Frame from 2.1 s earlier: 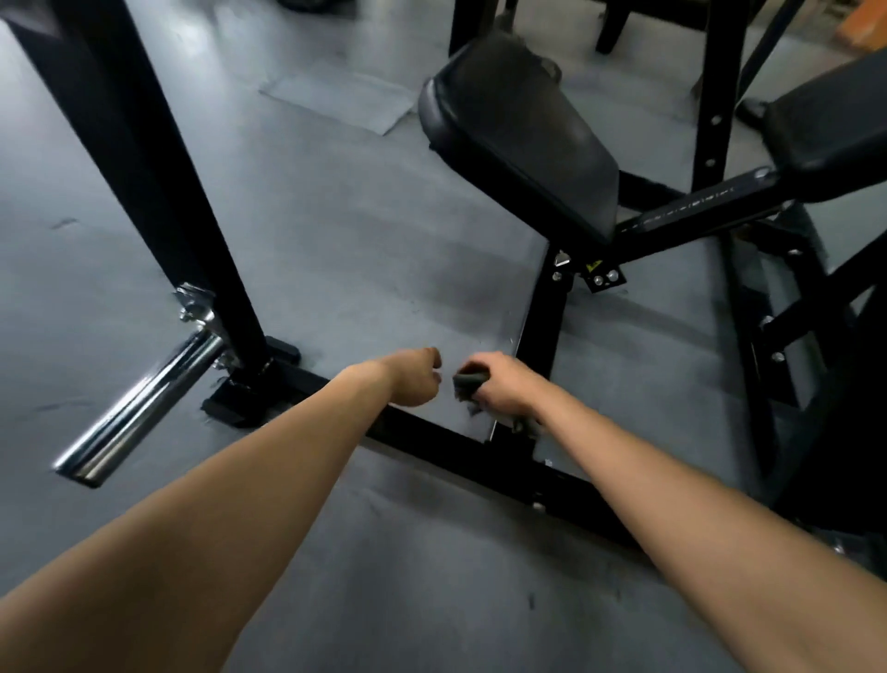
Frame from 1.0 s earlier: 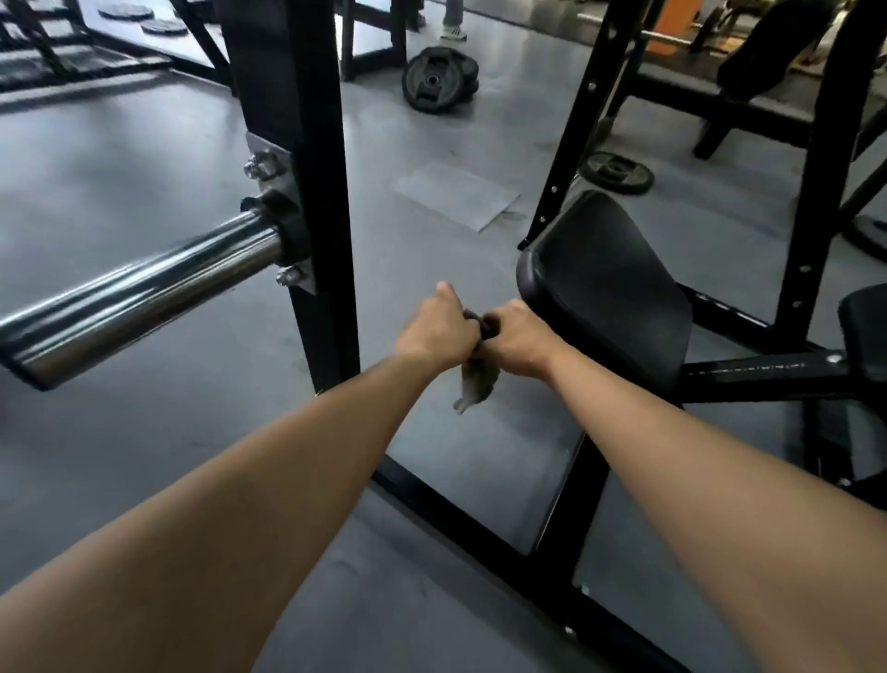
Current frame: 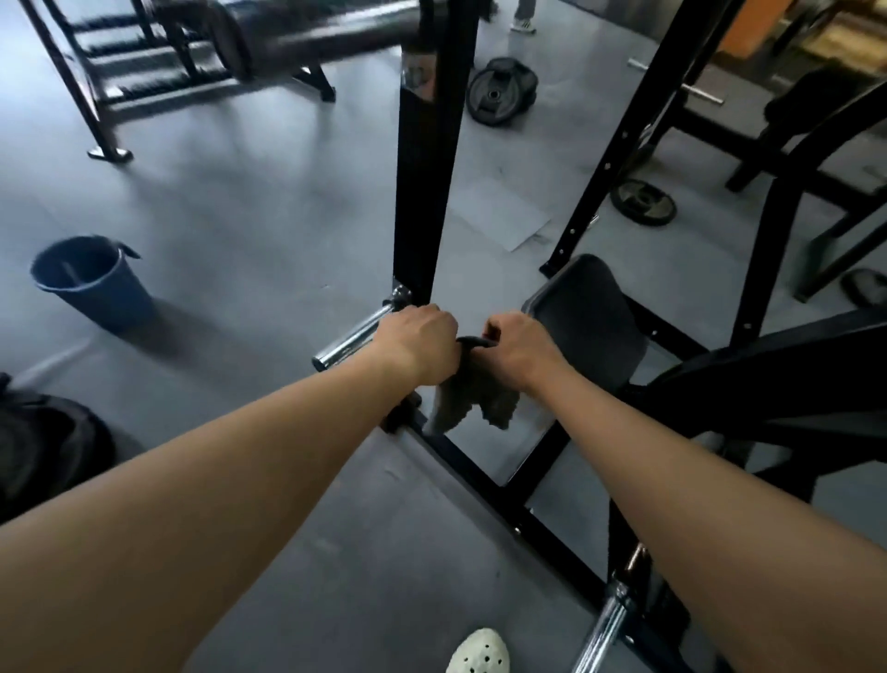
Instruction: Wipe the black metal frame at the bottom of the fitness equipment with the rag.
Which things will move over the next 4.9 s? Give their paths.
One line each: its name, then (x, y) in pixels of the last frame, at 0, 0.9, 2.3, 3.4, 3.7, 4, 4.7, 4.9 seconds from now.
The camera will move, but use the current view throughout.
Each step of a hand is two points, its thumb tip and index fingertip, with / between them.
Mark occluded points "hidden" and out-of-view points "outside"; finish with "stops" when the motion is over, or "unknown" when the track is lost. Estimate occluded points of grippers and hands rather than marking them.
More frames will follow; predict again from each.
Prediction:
gray cleaning rag: (471, 389) outside outside outside outside outside outside outside
left hand: (455, 334)/(438, 343) outside unknown
right hand: (471, 346)/(489, 345) outside unknown

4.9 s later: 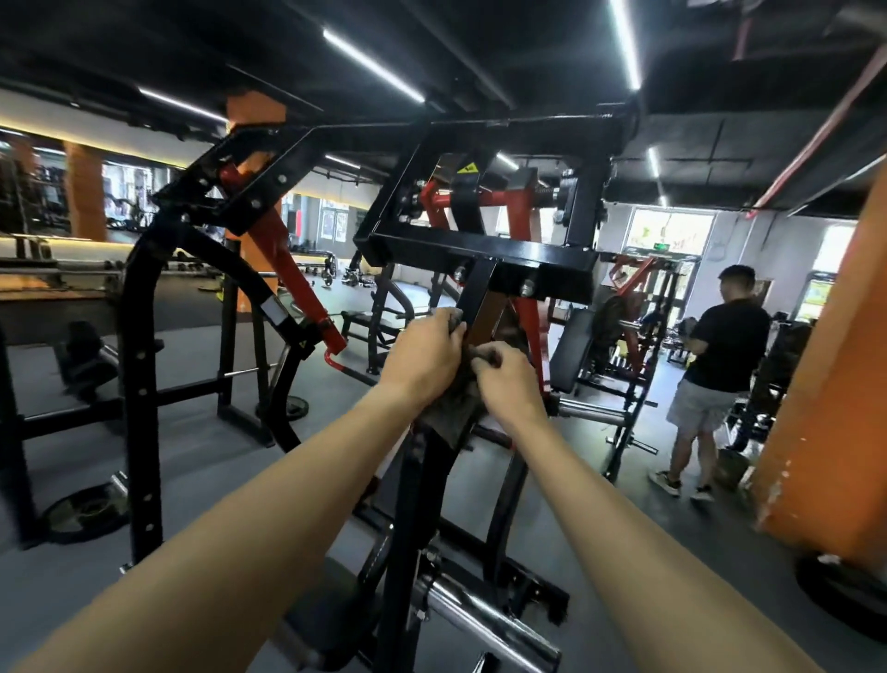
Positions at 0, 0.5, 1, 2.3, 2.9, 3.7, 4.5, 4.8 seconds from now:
gray cleaning rag: (462, 382) (575, 270) (579, 219) (582, 214) (577, 254) (561, 224) (535, 230) (557, 231)
left hand: (461, 320)/(455, 310) (568, 167)/(593, 198) (548, 214)/(544, 223) (552, 213)/(546, 234) (550, 219)/(547, 236) (493, 232)/(498, 235) (478, 228)/(487, 240) (479, 234)/(489, 239)
right hand: (476, 356)/(469, 352) (591, 224)/(578, 234) (563, 218)/(570, 196) (569, 215)/(592, 211) (580, 240)/(597, 248) (535, 246)/(535, 248) (501, 232)/(507, 241) (525, 252)/(539, 238)

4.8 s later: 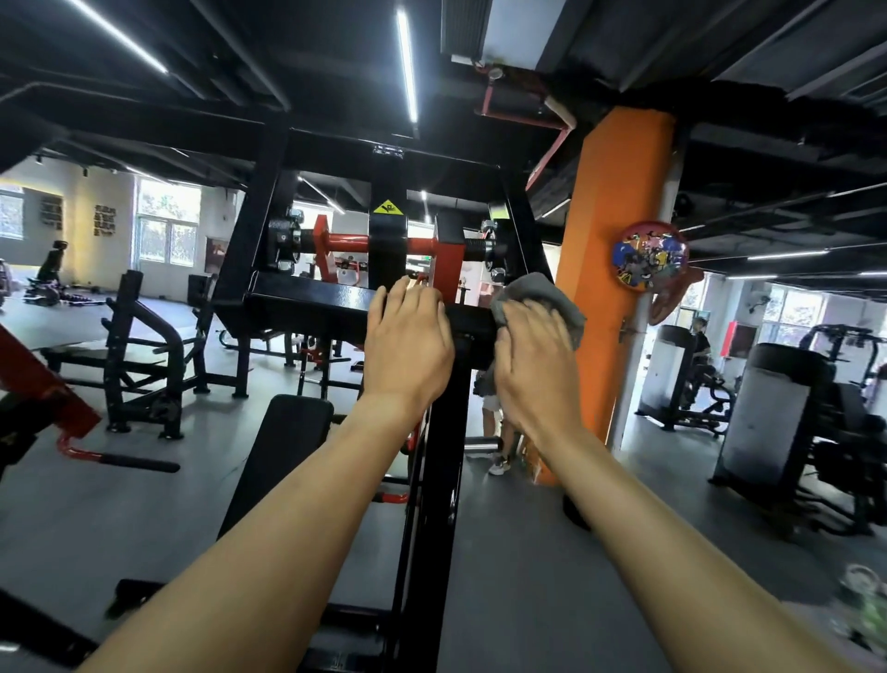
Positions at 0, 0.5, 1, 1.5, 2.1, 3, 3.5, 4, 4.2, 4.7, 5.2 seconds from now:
gray cleaning rag: (535, 305) (534, 328) (554, 368) (526, 375) (547, 392) (540, 397) (526, 412) (516, 412) (499, 396) (385, 310) (345, 291)
left hand: (434, 304)/(436, 306) (449, 306)/(436, 294) (497, 329)/(485, 311) (489, 331)/(487, 309) (485, 332)/(488, 312) (480, 333)/(488, 311) (480, 336)/(486, 311) (473, 347)/(479, 311) (446, 335)/(461, 309) (306, 303)/(319, 282) (283, 304)/(294, 271)
right hand: (505, 330)/(502, 309) (510, 364)/(504, 324) (553, 354)/(568, 345) (531, 364)/(537, 353) (557, 376)/(560, 373) (540, 385)/(550, 381) (534, 397)/(532, 401) (518, 389)/(513, 385) (522, 384)/(509, 379) (336, 319)/(352, 294) (307, 272)/(320, 290)

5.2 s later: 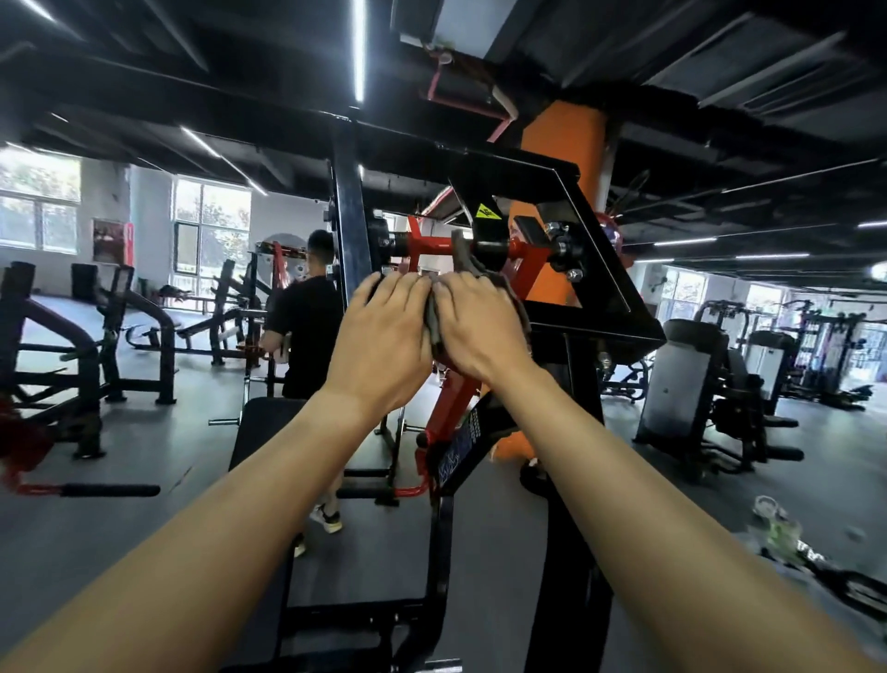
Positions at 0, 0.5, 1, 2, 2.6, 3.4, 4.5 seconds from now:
gray cleaning rag: (474, 298) (454, 310) (486, 311) (415, 336) (456, 369) (426, 360) (388, 328)
left hand: (424, 314)/(421, 280) (411, 335)/(421, 275) (411, 325)/(422, 273) (387, 337)/(413, 279) (382, 343)/(413, 280) (383, 347)/(412, 284) (362, 315)/(370, 252)
right hand: (441, 280)/(437, 297) (461, 279)/(459, 295) (466, 313)/(468, 293) (404, 330)/(410, 340) (485, 350)/(477, 350) (449, 345)/(425, 329) (390, 303)/(376, 292)

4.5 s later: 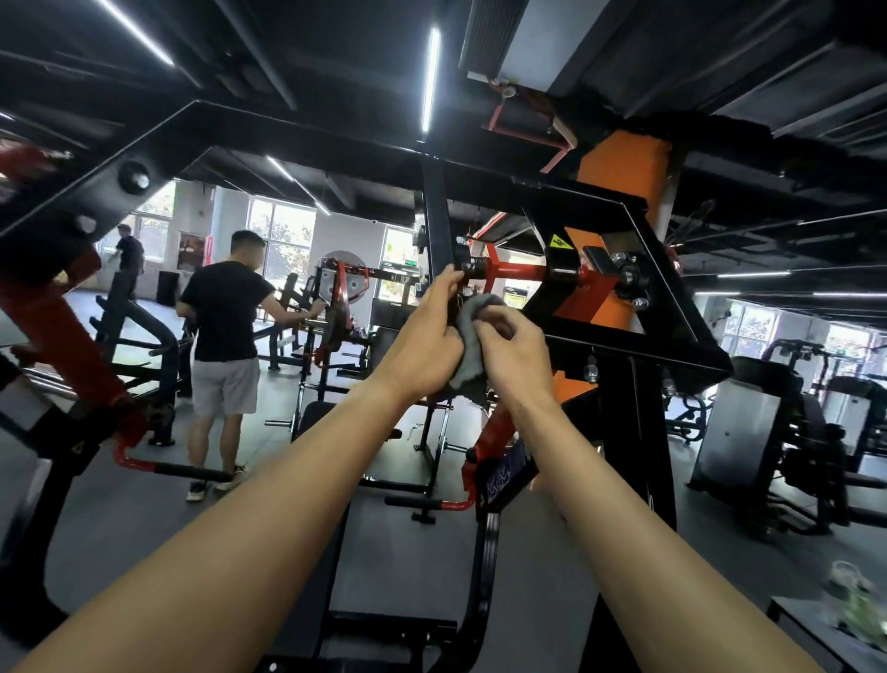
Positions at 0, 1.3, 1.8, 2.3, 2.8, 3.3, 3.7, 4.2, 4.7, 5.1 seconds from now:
gray cleaning rag: (473, 340) (441, 266) (437, 241) (448, 226) (448, 229) (466, 227) (451, 214) (439, 187) (426, 190) (422, 187)
left hand: (450, 327)/(461, 273) (414, 288)/(414, 297) (411, 262)/(415, 271) (421, 251)/(431, 256) (418, 259)/(431, 268) (445, 241)/(443, 222) (432, 229)/(431, 222) (423, 205)/(424, 193) (411, 220)/(427, 214) (414, 211)/(421, 191)
right hand: (477, 318)/(465, 308) (424, 308)/(423, 273) (420, 267)/(415, 257) (425, 253)/(416, 244) (432, 260)/(421, 250) (451, 254)/(439, 238) (442, 236)/(432, 220) (436, 207)/(427, 192) (417, 211)/(410, 199) (418, 208)/(412, 192)

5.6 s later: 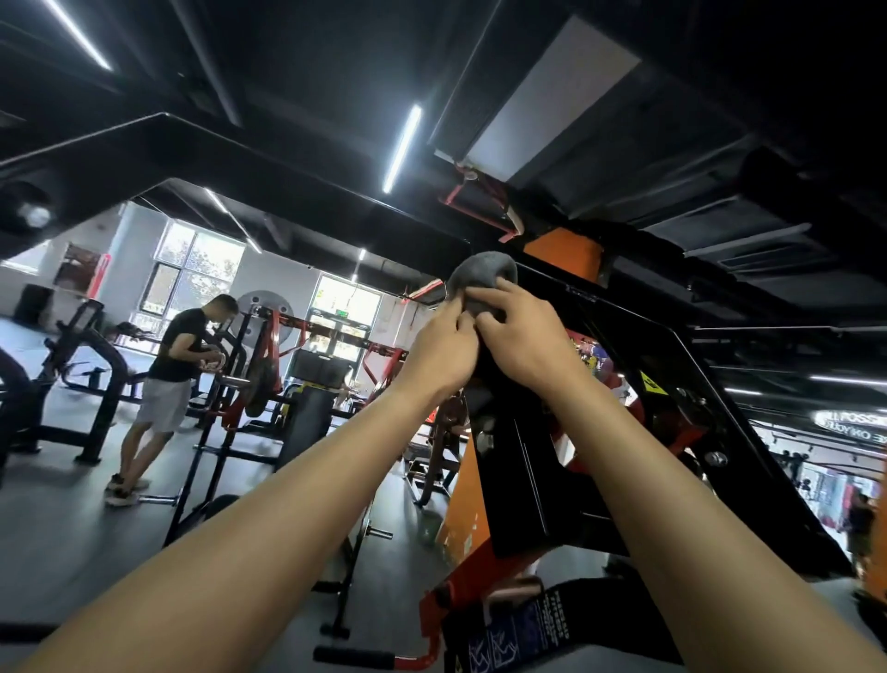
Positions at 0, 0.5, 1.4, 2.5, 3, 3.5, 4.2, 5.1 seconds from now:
gray cleaning rag: (481, 279) (473, 251) (533, 304) (598, 312) (596, 315) (628, 355) (663, 403) (693, 411)
left hand: (468, 312)/(476, 291) (453, 286)/(461, 268) (516, 300)/(523, 294) (623, 345)/(602, 341) (629, 352)/(611, 360) (632, 409)/(628, 393) (622, 409)/(620, 403) (615, 410)/(602, 407)
right hand: (481, 313)/(465, 288) (471, 279)/(455, 256) (542, 337)/(533, 338) (617, 325)/(593, 317) (619, 334)/(592, 302) (659, 377)/(628, 355) (666, 426)/(685, 459) (683, 435)/(691, 468)

